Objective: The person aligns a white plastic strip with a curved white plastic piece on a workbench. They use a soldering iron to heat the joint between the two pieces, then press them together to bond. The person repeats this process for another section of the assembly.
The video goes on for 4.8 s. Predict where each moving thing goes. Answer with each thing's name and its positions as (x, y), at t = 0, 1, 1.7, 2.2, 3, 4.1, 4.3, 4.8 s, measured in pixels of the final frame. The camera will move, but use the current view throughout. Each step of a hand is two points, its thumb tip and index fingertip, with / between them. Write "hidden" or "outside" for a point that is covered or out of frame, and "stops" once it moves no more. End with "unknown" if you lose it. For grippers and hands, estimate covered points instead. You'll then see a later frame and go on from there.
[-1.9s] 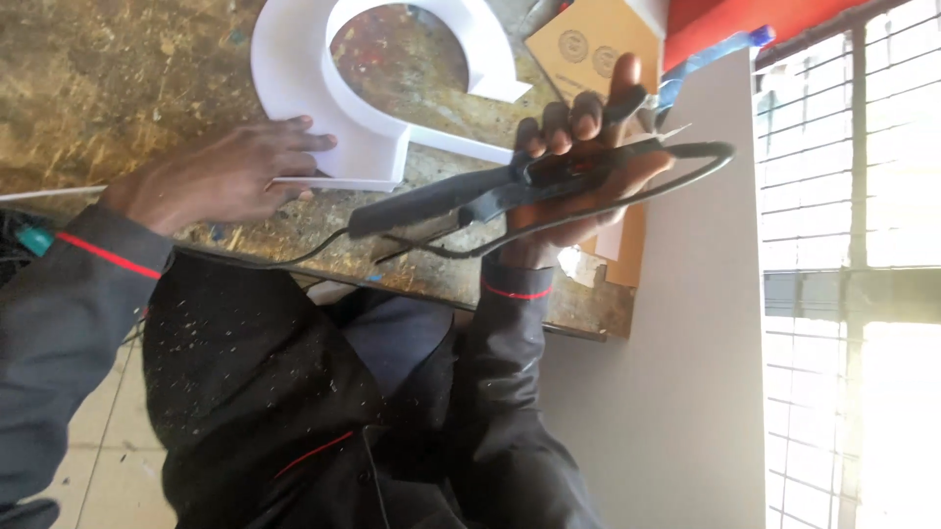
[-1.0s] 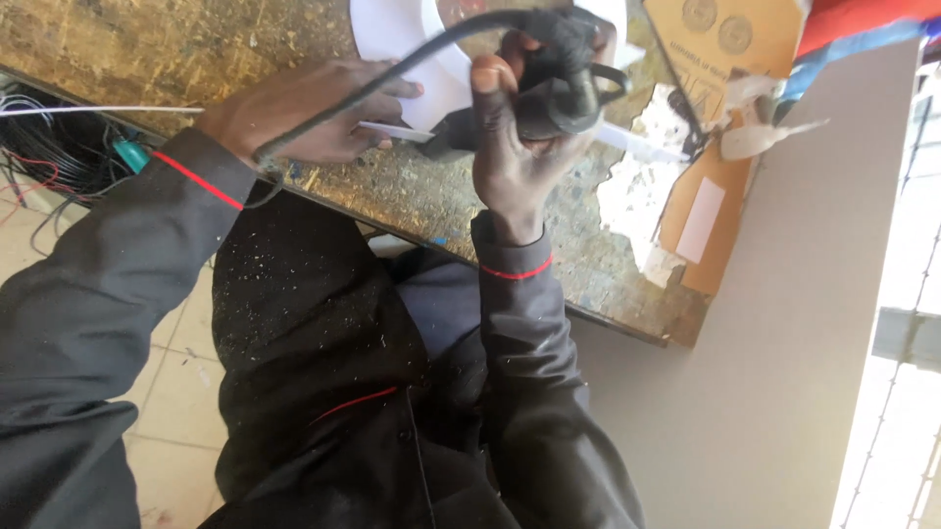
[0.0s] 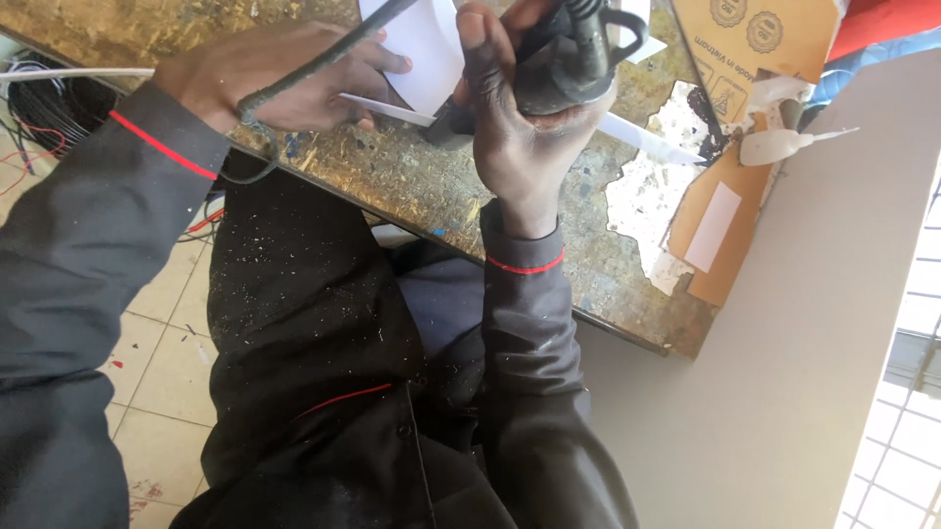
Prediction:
black corded flat heating iron: (529, 85) (522, 83) (526, 77) (524, 74) (533, 70) (538, 77) (537, 62) (521, 65)
long white plastic strip: (144, 72) (180, 74) (165, 69) (171, 62) (180, 65) (186, 64) stops
left hand: (357, 106)/(394, 112) (380, 131)/(383, 44) (338, 112)/(371, 87) (348, 110)/(356, 112) (363, 117)/(386, 55) (376, 116)/(386, 41) stops
right hand: (469, 16)/(495, 46) (467, 19)/(503, 18) (471, 11)/(505, 17) (468, 0)/(509, 16) (484, 3)/(515, 20) (475, 7)/(518, 26) outside outside/(506, 18)

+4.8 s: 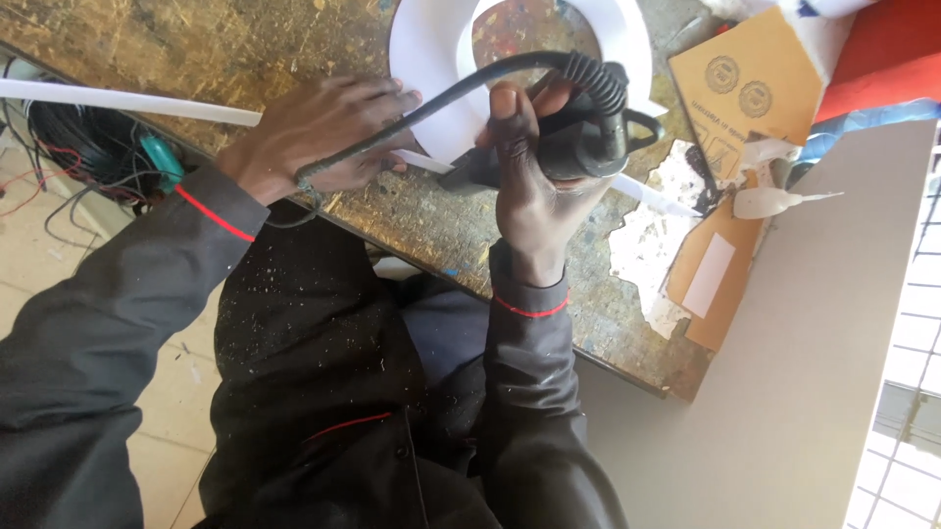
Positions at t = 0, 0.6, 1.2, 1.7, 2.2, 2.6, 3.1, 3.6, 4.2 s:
left hand: (397, 164)/(412, 94) (408, 170)/(414, 97) (405, 164)/(415, 96) (406, 169)/(415, 95) (400, 165)/(415, 98) (411, 172)/(411, 108) (405, 170)/(407, 119) stops
right hand: (507, 93)/(535, 109) (493, 91)/(540, 104) (490, 99)/(530, 80) (493, 98)/(540, 76) (492, 100)/(547, 78) (494, 101)/(539, 79) (495, 103)/(529, 91) stops

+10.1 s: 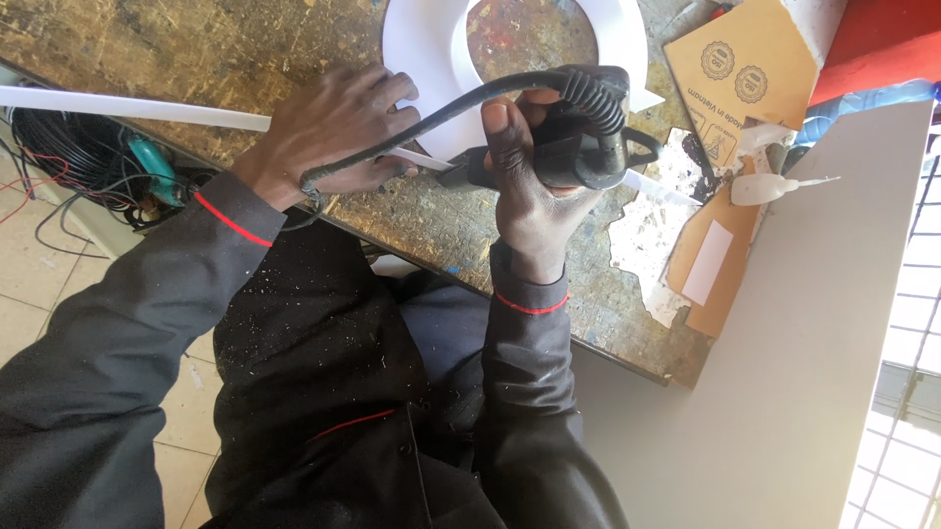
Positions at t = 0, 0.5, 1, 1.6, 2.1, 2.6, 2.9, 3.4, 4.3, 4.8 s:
black corded flat heating iron: (545, 156) (545, 156) (558, 152) (561, 150) (564, 148) (565, 144) (721, 210) (605, 249) (610, 255) (610, 255)
curved white plastic letter piece: (423, 57) (423, 57) (423, 57) (423, 57) (423, 57) (423, 57) (423, 57) (423, 57) (452, 88) (456, 98)
long white plastic strip: (238, 119) (237, 120) (234, 119) (231, 112) (233, 104) (236, 102) (238, 103) (256, 104) (294, 139) (334, 141)
left hand: (408, 168)/(401, 117) (418, 174)/(406, 108) (403, 165)/(408, 102) (383, 156)/(410, 100) (402, 145)/(410, 106) (399, 142)/(407, 103) (374, 155)/(407, 140) (383, 147)/(417, 132) (413, 177)/(423, 164) (434, 171)/(459, 162)
right hand: (500, 104)/(530, 102) (495, 109)/(530, 87) (512, 94)/(548, 83) (516, 93)/(548, 89) (519, 92)/(552, 91) (522, 93)/(553, 77) (668, 144)/(760, 91) (533, 237)/(531, 201) (541, 184)/(558, 145) (547, 176)/(560, 131)

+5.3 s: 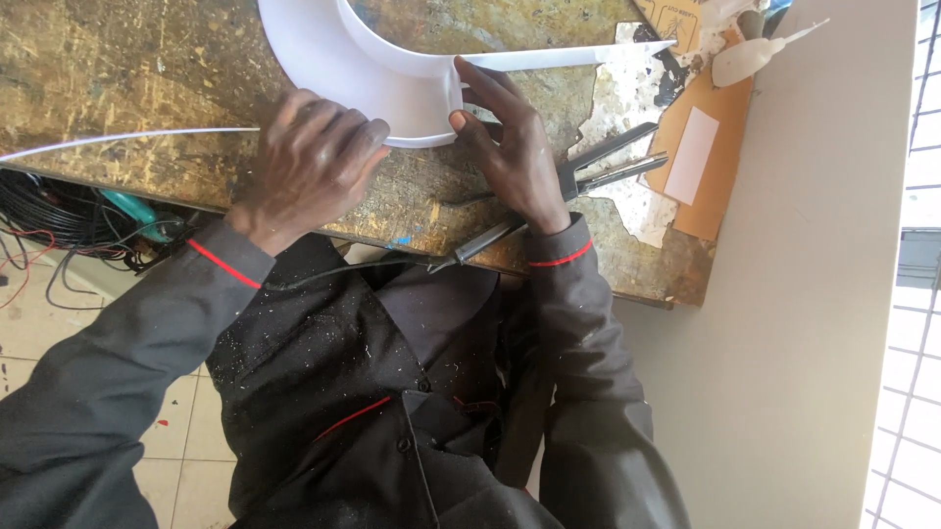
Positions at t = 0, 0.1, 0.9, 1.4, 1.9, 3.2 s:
left hand: (384, 138)/(376, 126) (389, 139)/(380, 123) (396, 141)/(370, 136) (389, 134)/(368, 135) (394, 140)/(366, 137) (393, 134)/(366, 142)
right hand: (450, 114)/(453, 62) (453, 112)/(454, 62) (449, 112)/(454, 63) (447, 151)/(444, 61) (469, 166)/(456, 165) (402, 219)/(427, 150)

